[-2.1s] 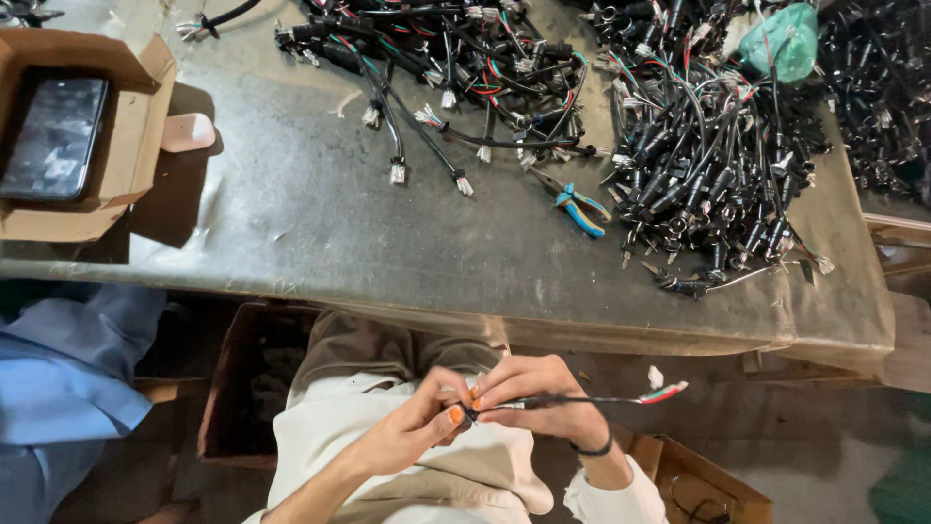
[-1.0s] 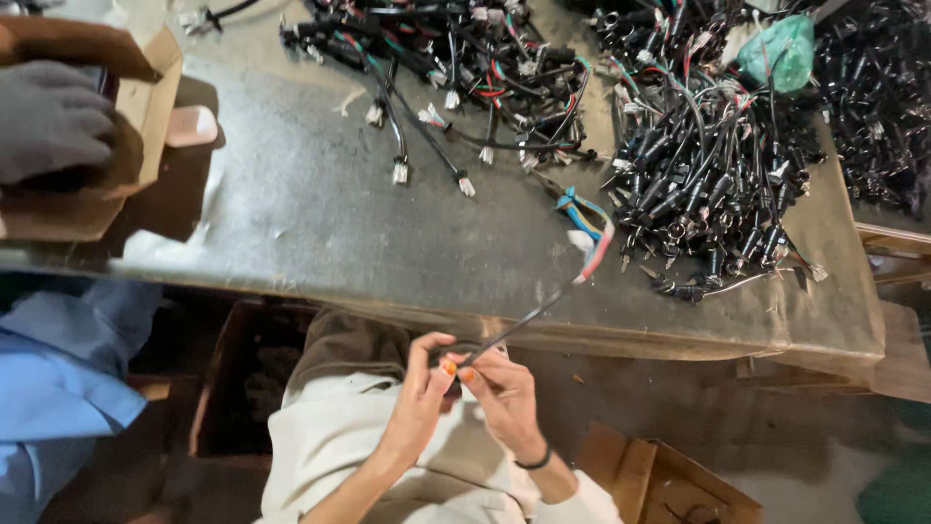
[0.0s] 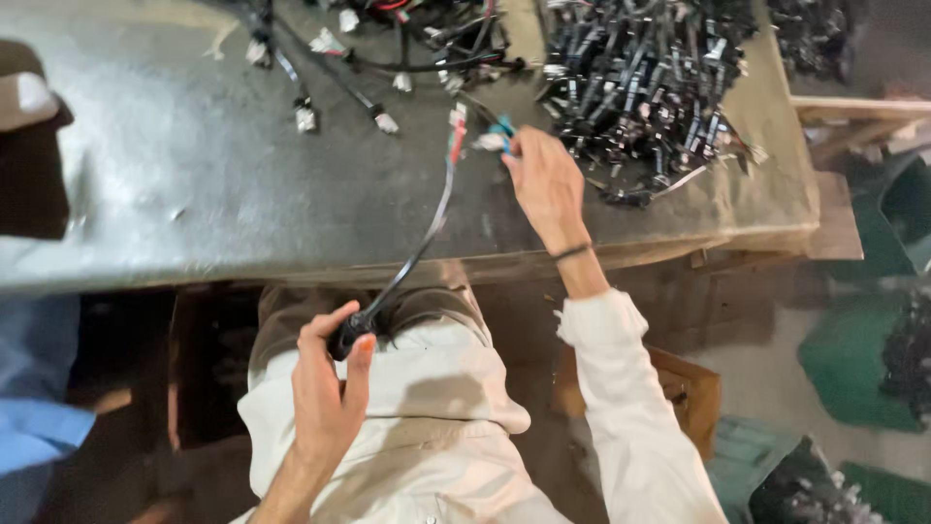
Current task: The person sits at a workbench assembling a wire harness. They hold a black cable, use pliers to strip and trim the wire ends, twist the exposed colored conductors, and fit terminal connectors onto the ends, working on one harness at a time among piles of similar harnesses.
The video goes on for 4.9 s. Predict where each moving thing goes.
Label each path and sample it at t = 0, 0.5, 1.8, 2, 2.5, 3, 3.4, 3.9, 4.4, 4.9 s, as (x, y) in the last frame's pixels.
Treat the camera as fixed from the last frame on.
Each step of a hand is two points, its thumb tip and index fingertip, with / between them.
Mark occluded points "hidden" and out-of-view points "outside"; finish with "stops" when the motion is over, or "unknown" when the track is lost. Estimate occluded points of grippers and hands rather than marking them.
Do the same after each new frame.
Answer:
blue-handled pliers: (500, 131) (417, 353) (411, 356) (417, 354) (417, 355) (471, 222) (512, 120) stops
black ignition switch wire harness: (415, 259) (397, 252) (393, 252) (425, 273) (419, 276) (531, 134) hidden hidden hidden hidden
black ignition switch wire harness: (281, 61) (281, 61) (281, 61) (281, 61) (281, 61) (281, 61) (234, 35) (273, 235) (307, 270) (350, 275)
left hand: (369, 340)/(351, 309) (360, 335)/(347, 316) (382, 352)/(359, 329) (387, 370)/(370, 346) (389, 379)/(367, 359) (504, 212)/(484, 147) (264, 65)/(255, 54) (290, 248)/(310, 241) (305, 285)/(328, 281) (375, 312)/(395, 296)
right hand: (500, 161)/(517, 141) (439, 386)/(420, 348) (410, 370)/(408, 349) (414, 358)/(402, 334) (419, 368)/(415, 344) (487, 233)/(501, 205) (485, 203)/(510, 169) (467, 266)/(460, 258) (393, 394)/(406, 393) (448, 362)/(463, 370)

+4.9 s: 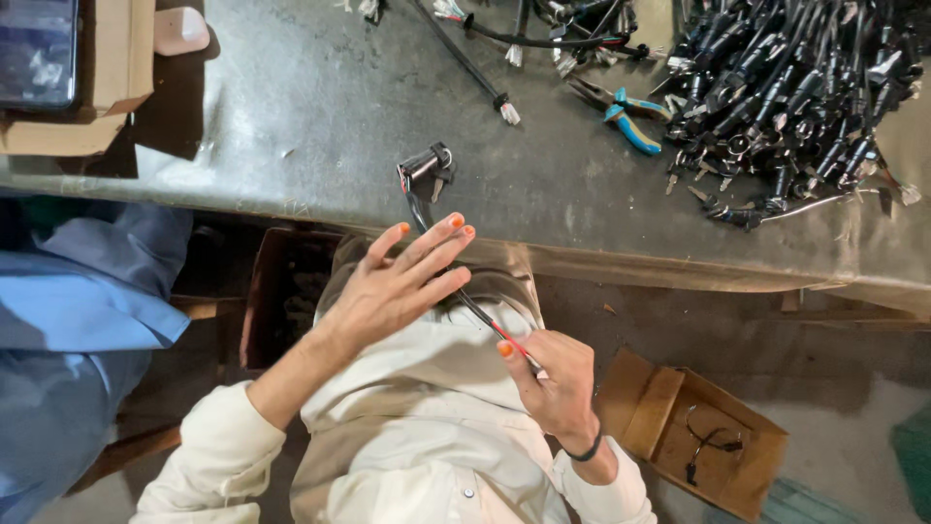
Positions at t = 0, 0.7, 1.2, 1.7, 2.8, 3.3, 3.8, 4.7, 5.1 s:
black ignition switch wire harness: (432, 240) (536, 281) (554, 301) (552, 317) (391, 233) (402, 218) (477, 259) (565, 333) (530, 365)
left hand: (442, 282)/(465, 271) (484, 321)/(491, 284) (470, 333)/(460, 294) (465, 326)/(480, 297) (447, 241)/(423, 275) (435, 275)/(445, 266) (398, 244)/(389, 203) (454, 335)/(462, 331) (456, 341)/(452, 320)
right hand: (503, 347)/(516, 358) (618, 273)/(607, 248) (507, 316)/(511, 309) (511, 324)/(514, 312) (468, 334)/(455, 348) (478, 344)/(461, 349) (590, 357)/(563, 339) (486, 337)/(482, 319) (477, 350)/(470, 333)

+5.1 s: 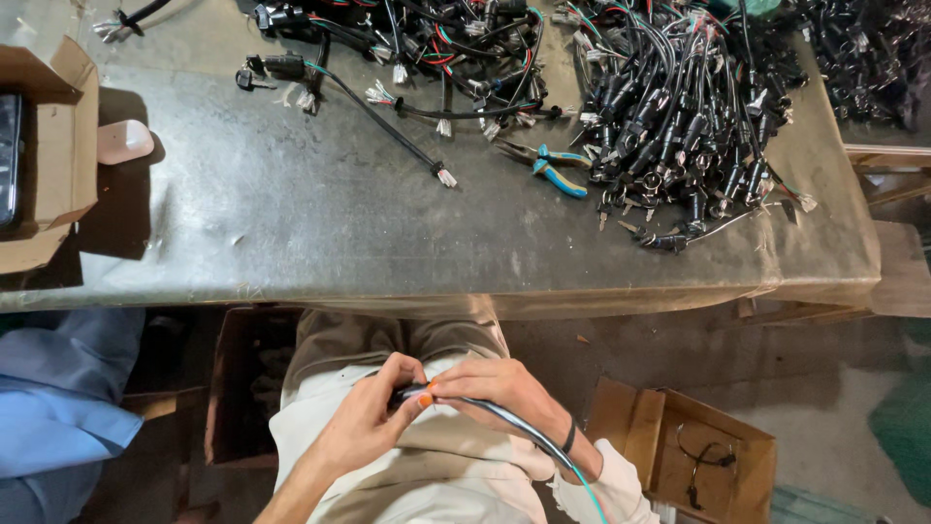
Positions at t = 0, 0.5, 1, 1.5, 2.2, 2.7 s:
blue-handled pliers: (545, 164) (545, 164) (545, 164) (539, 175) (443, 362) (431, 380)
black ignition switch wire harness: (498, 412) (497, 323) (496, 336) (447, 280) (450, 319) (424, 300)
left hand: (426, 399)/(420, 378) (439, 364)/(458, 349) (438, 383)/(439, 334) (395, 370)/(374, 339) (403, 381)/(393, 363) (396, 373)/(372, 352)
right hand: (447, 405)/(437, 389) (456, 371)/(446, 365) (452, 369)/(451, 360) (541, 190)/(556, 174) (447, 360)/(440, 336) (430, 393)/(423, 365)

